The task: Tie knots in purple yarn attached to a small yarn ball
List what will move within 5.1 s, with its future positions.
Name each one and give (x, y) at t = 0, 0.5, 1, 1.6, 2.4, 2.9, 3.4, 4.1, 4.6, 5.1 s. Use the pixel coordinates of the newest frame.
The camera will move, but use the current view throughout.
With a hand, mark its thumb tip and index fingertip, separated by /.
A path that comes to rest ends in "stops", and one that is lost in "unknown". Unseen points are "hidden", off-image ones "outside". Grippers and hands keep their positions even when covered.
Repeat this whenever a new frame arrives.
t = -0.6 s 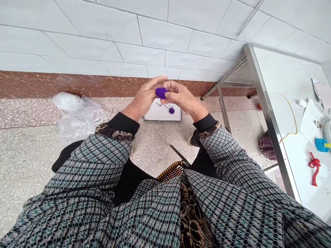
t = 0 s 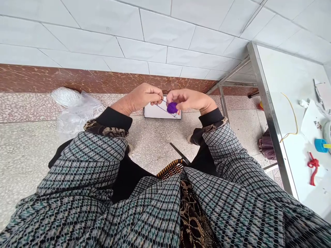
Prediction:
larger purple yarn ball with trailing strand: (172, 107) (187, 101) (183, 95) (173, 84) (181, 70) (188, 78) (193, 65) (172, 109) (194, 70) (172, 109)
left hand: (161, 100)/(159, 104) (167, 93)/(163, 95) (171, 90)/(157, 98) (164, 89)/(165, 80) (170, 89)/(171, 93) (168, 91)/(164, 97) (169, 101)/(164, 106) (166, 102)/(162, 108) stops
right hand: (172, 110)/(169, 102) (191, 97)/(180, 95) (187, 93)/(175, 90) (173, 85)/(172, 87) (180, 70)/(182, 70) (184, 80)/(183, 73) (189, 69)/(190, 64) (172, 110)/(170, 101) (193, 74)/(190, 68) (172, 110)/(173, 101)

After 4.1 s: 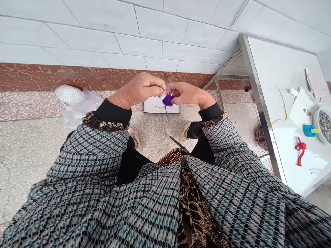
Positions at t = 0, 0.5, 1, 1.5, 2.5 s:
larger purple yarn ball with trailing strand: (168, 101) (187, 62) (169, 101) (170, 107) (183, 91)
right hand: (169, 101)/(167, 93) (185, 65)/(183, 60) (169, 101)/(169, 93) (169, 111)/(167, 99) (185, 95)/(178, 92)

